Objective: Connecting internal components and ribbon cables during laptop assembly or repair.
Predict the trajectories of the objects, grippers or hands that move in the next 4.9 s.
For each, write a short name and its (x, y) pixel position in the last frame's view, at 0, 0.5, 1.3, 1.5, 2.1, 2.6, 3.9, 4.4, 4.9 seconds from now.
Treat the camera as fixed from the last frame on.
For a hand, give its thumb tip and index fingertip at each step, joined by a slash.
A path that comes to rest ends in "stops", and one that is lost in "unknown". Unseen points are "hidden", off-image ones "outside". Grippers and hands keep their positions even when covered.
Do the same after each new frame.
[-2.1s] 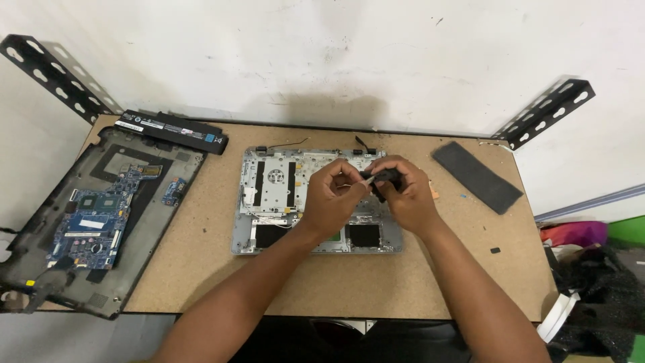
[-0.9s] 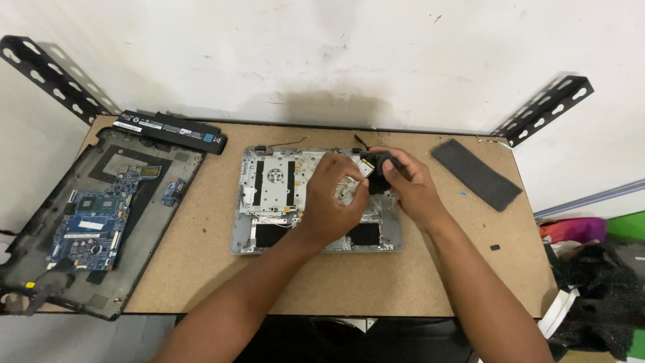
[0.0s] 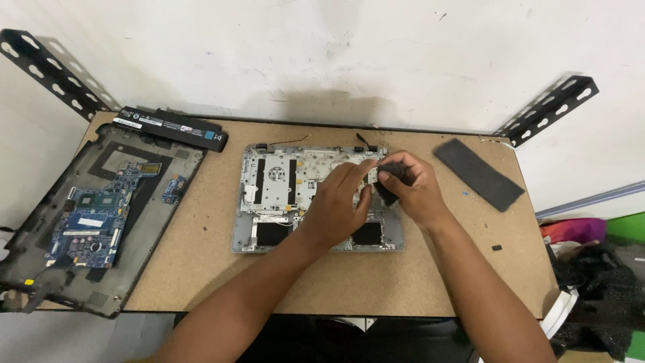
right hand: (377, 174)/(380, 166) (384, 163)/(385, 157) (373, 174)/(375, 167) (379, 165)/(380, 158) (392, 158)/(377, 150) (376, 173)/(371, 160) (394, 154)/(393, 149) (391, 161)/(382, 151) (373, 176)/(373, 164)

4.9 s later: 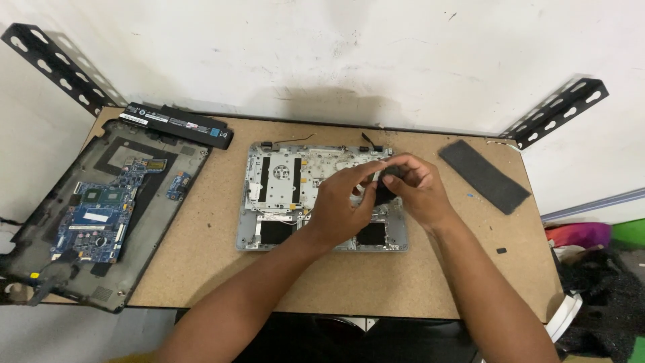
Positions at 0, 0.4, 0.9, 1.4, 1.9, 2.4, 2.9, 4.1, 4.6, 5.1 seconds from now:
left hand: (374, 184)/(384, 157) (382, 183)/(385, 154) (380, 175)/(381, 171) (374, 177)/(373, 159) (377, 182)/(379, 156) (381, 184)/(380, 159) (382, 183)/(379, 159) (384, 187)/(382, 163) (382, 186)/(380, 163) (385, 190)/(377, 174)
right hand: (378, 176)/(378, 164) (382, 175)/(387, 165) (378, 180)/(383, 171) (398, 158)/(394, 147) (384, 172)/(383, 156) (385, 173)/(384, 157) (388, 169)/(389, 154) (395, 160)/(397, 143) (385, 174)/(385, 157) (389, 170)/(385, 157)

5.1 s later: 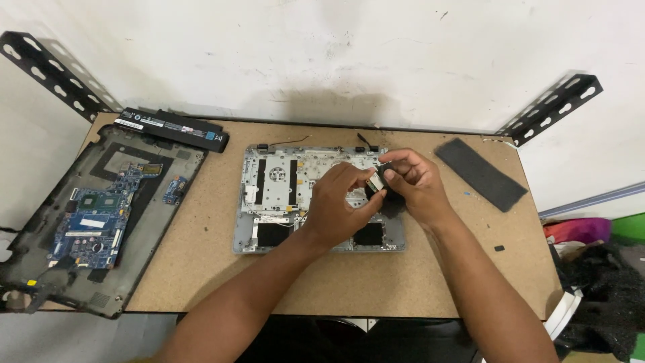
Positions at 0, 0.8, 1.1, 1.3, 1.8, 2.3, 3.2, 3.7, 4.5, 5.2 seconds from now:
left hand: (381, 190)/(373, 175) (381, 186)/(375, 164) (380, 186)/(378, 164) (370, 183)/(380, 166) (368, 180)/(377, 182) (376, 191)/(382, 175) (377, 188)/(377, 164) (380, 189)/(377, 161) stops
right hand: (385, 170)/(381, 158) (381, 169)/(379, 157) (382, 167)/(381, 155) (382, 164)/(381, 153) (384, 164)/(379, 157) (381, 171)/(382, 154) (376, 173)/(376, 155) (392, 159)/(396, 143) (385, 167)/(373, 164) (381, 177)/(381, 177)

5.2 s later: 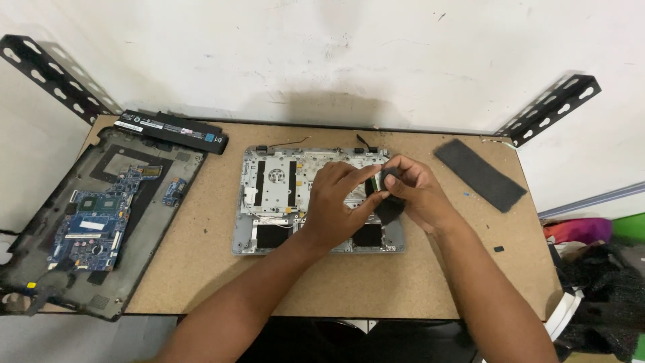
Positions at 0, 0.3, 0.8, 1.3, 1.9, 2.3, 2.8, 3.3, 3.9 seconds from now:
black cleaning cloth: (390, 198) (389, 198) (387, 196) (389, 181) (385, 179) (386, 181) (388, 182) (384, 185) (387, 180)
left hand: (382, 191)/(379, 165) (382, 191)/(379, 176) (376, 189)/(378, 163) (375, 186)/(368, 158) (375, 190)/(369, 164) (370, 187)/(365, 168) (378, 184)/(376, 174) (373, 181)/(370, 186) (375, 184)/(369, 193)
right hand: (381, 177)/(381, 178) (381, 178)/(384, 175) (377, 174)/(379, 173) (396, 154)/(386, 154) (400, 160)/(385, 155) (401, 157)/(387, 154) (394, 160)/(387, 153) (387, 163)/(379, 155) (401, 157)/(390, 152)

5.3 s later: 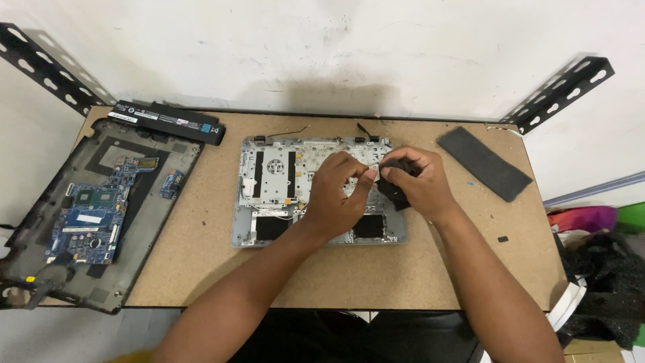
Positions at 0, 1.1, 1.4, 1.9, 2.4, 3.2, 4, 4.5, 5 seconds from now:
black cleaning cloth: (397, 186) (397, 187) (395, 188) (394, 187) (394, 188) (389, 187) (373, 190) stops

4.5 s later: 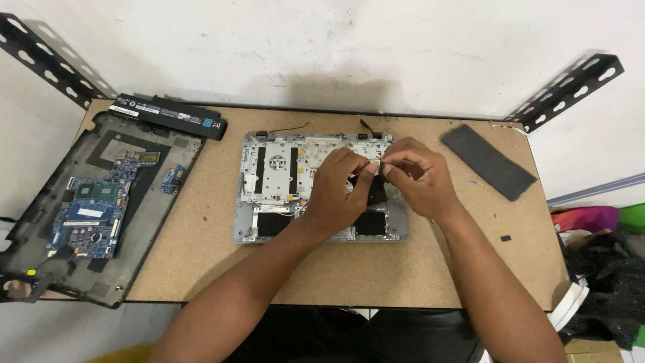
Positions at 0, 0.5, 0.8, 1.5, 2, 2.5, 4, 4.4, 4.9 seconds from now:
left hand: (374, 164)/(369, 176) (375, 161)/(369, 174) (374, 162)/(371, 172) (376, 162)/(371, 172) (376, 164)/(371, 174) (373, 164)/(370, 174) (380, 173)/(385, 147) (379, 175)/(382, 148) (378, 173)/(377, 147)

